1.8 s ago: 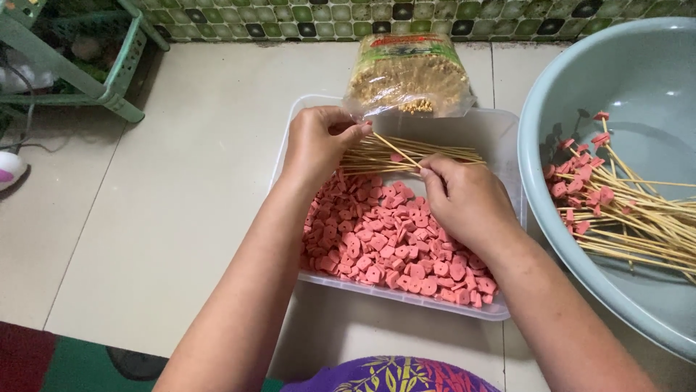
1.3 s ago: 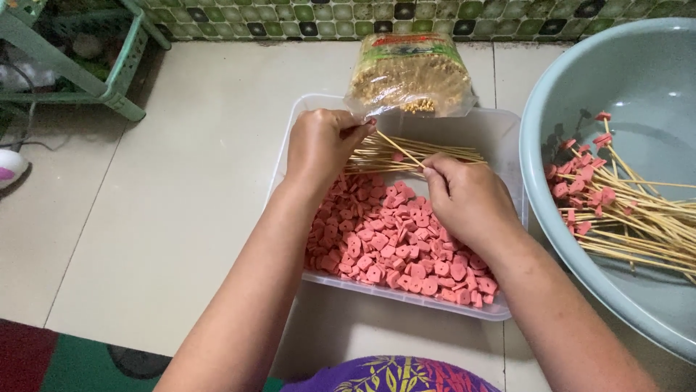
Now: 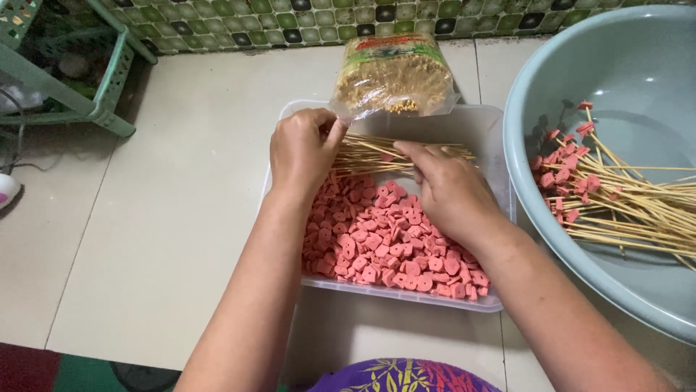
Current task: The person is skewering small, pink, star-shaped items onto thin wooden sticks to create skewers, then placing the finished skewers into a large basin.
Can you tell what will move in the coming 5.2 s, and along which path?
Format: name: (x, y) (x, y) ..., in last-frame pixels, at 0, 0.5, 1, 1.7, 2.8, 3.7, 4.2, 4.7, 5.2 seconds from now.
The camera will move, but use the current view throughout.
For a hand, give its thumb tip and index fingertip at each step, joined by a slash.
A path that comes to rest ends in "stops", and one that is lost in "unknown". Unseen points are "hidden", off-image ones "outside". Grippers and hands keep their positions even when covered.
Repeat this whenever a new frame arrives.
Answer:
plastic bag of wooden sticks: (394, 76) (393, 79) (391, 85) (389, 86) (383, 87) (390, 86) (399, 111) (388, 121) (390, 109)
clear plastic tray of pink pieces: (387, 207) (386, 206) (385, 199) (382, 202) (384, 204) (388, 265) stops
left hand: (338, 125)/(335, 127) (331, 113)/(329, 118) (329, 117)/(326, 120) (332, 122)/(329, 124) (322, 125)/(330, 131) (361, 109)/(364, 103) (356, 119)/(360, 131) (333, 89)/(342, 102) (335, 105)/(335, 104)
right hand: (431, 176)/(398, 155) (433, 174)/(418, 169) (430, 171)/(426, 163) (432, 167)/(427, 165) (433, 179)/(430, 178) (447, 111)/(432, 86) (470, 119)/(435, 126) (450, 93)/(433, 116) (441, 105)/(445, 107)

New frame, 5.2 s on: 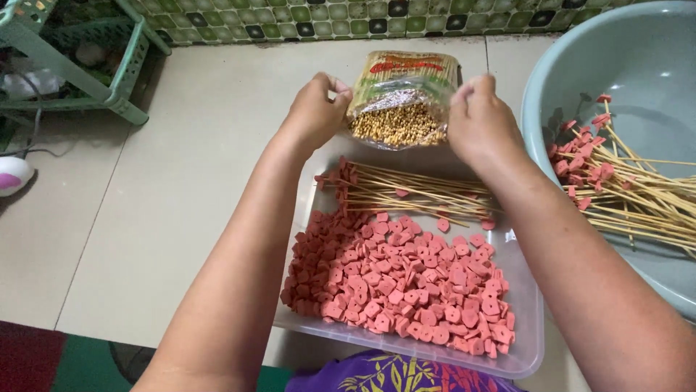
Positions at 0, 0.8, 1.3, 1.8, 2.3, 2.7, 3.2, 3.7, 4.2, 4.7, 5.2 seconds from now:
plastic bag of wooden sticks: (402, 100) (406, 84) (413, 95) (415, 110) (414, 114) (418, 65) (427, 51) (428, 55) (427, 63) stops
left hand: (347, 96)/(346, 94) (367, 111)/(383, 50) (391, 170)/(386, 59) (386, 149)/(386, 51) (385, 138)/(411, 78) (412, 34)/outside (397, 33)/(378, 13) (386, 56)/(380, 43) (416, 97)/(381, 78) (425, 73)/(393, 61) (429, 108)/(387, 101)
right hand: (456, 96)/(459, 99) (473, 78)/(459, 81) (481, 82)/(468, 81) (484, 103)/(466, 69) (445, 146)/(418, 75) (453, 45)/outside (481, 35)/(475, 6) (487, 55)/(498, 46) (465, 87)/(481, 77) (456, 94)/(475, 86) (454, 98)/(477, 97)

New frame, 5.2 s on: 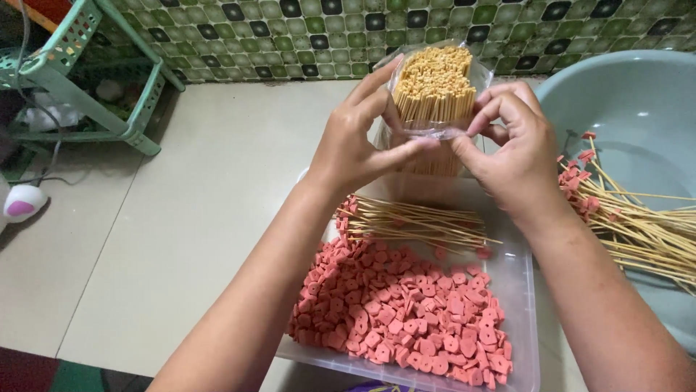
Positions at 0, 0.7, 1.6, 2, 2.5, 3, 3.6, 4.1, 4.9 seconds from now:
plastic bag of wooden sticks: (432, 109) (423, 108) (421, 109) (421, 102) (429, 105) (421, 103) (416, 143) (424, 150) (420, 135)
left hand: (432, 145)/(395, 138) (409, 41)/(419, 62) (405, 100)/(402, 83) (425, 108)/(406, 53) (408, 131)/(380, 60) (413, 167)/(403, 87) (381, 156)/(408, 98) (408, 130)/(419, 112) (377, 152)/(391, 104)
right hand: (454, 136)/(475, 136) (450, 140)/(482, 139) (444, 146)/(463, 136) (430, 158)/(440, 142) (439, 155)/(433, 153) (453, 142)/(465, 91) (439, 175)/(439, 119) (484, 186)/(453, 124) (484, 168)/(448, 113)

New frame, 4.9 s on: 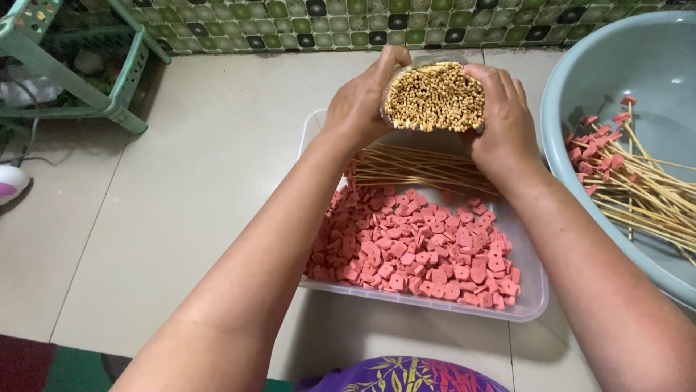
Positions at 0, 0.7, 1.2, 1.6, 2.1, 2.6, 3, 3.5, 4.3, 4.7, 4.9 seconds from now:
plastic bag of wooden sticks: (433, 96) (434, 93) (428, 96) (434, 97) (439, 93) (440, 85) (448, 81) (455, 82) (444, 84) (423, 84) (423, 84)
clear plastic tray of pink pieces: (419, 216) (419, 216) (419, 216) (402, 231) (402, 221) (416, 209) (434, 205) stops
large blue basin: (639, 161) (639, 161) (639, 168) (631, 170) (625, 178) (665, 164) (667, 154) stops
thin wooden stick: hidden hidden hidden hidden hidden hidden hidden hidden hidden (455, 138) (451, 158)
left hand: (385, 117)/(403, 61) (393, 137)/(391, 61) (387, 129)/(390, 80) (387, 128)/(393, 82) (392, 127)/(395, 80) (391, 119)/(396, 75) (395, 118)/(400, 71) (418, 99)/(406, 73) (389, 101)/(400, 58) (420, 107)/(458, 98) (445, 150)/(448, 139)
right hand: (500, 131)/(465, 70) (507, 138)/(505, 95) (521, 178)/(539, 126) (526, 177)/(527, 134) (527, 174)/(524, 134) (525, 160)/(521, 121) (476, 169)/(470, 134) (487, 132)/(482, 119) (466, 131)/(464, 126) (445, 183)/(442, 167) (445, 208)/(449, 192)

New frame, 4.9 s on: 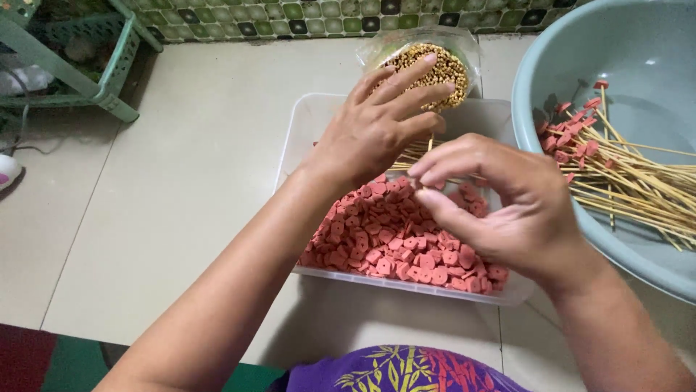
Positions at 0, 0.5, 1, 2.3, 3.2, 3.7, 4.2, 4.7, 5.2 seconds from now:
thin wooden stick: (428, 150) (443, 181) (404, 159) (395, 163) (397, 148) (402, 153) (400, 147) (403, 150) (404, 152)
small pink star-shaped piece: hidden hidden hidden hidden (359, 140) (350, 124) (346, 112) (352, 120) (358, 125)
left hand: (429, 142)/(432, 130) (427, 190)/(427, 183) (368, 196)/(342, 180) (381, 219)/(375, 201) (361, 145)/(359, 144) (346, 127)/(349, 128) (342, 113)/(346, 114) (348, 128)/(350, 120) (351, 132)/(356, 119)
right hand: (422, 201)/(424, 186) (458, 204)/(438, 184) (433, 174)/(428, 173) (416, 180)/(404, 176) (423, 165)/(406, 158) (425, 167)/(407, 158) (427, 166)/(409, 157) stops

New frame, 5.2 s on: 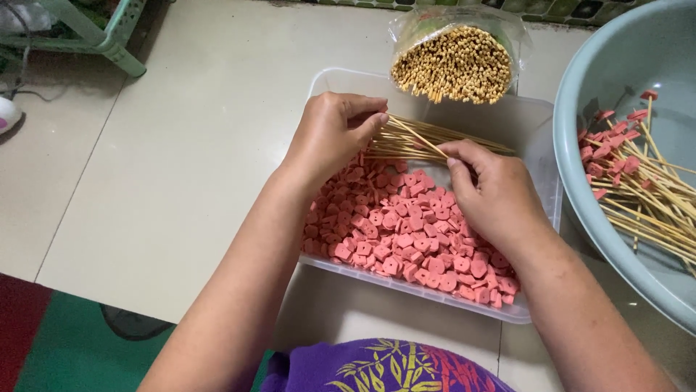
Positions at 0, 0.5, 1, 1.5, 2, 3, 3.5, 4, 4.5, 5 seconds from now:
thin wooden stick: hidden hidden hidden hidden (413, 95) (444, 142) (446, 134) (437, 127) (435, 131) (433, 132)
left hand: (377, 119)/(383, 105) (406, 163)/(399, 158) (397, 154)/(399, 131) (402, 98)/(399, 87) (403, 91)/(409, 92) (488, 209)/(477, 213) (472, 237)/(462, 220) (456, 245)/(434, 223) (431, 223)/(434, 213) (429, 221)/(438, 211)
right hand: (456, 167)/(442, 152) (447, 179)/(429, 161) (455, 197)/(457, 161) (462, 195)/(460, 166) (458, 184)/(458, 156) (452, 152)/(438, 150) (456, 157)/(444, 154) (457, 145)/(455, 172) stops

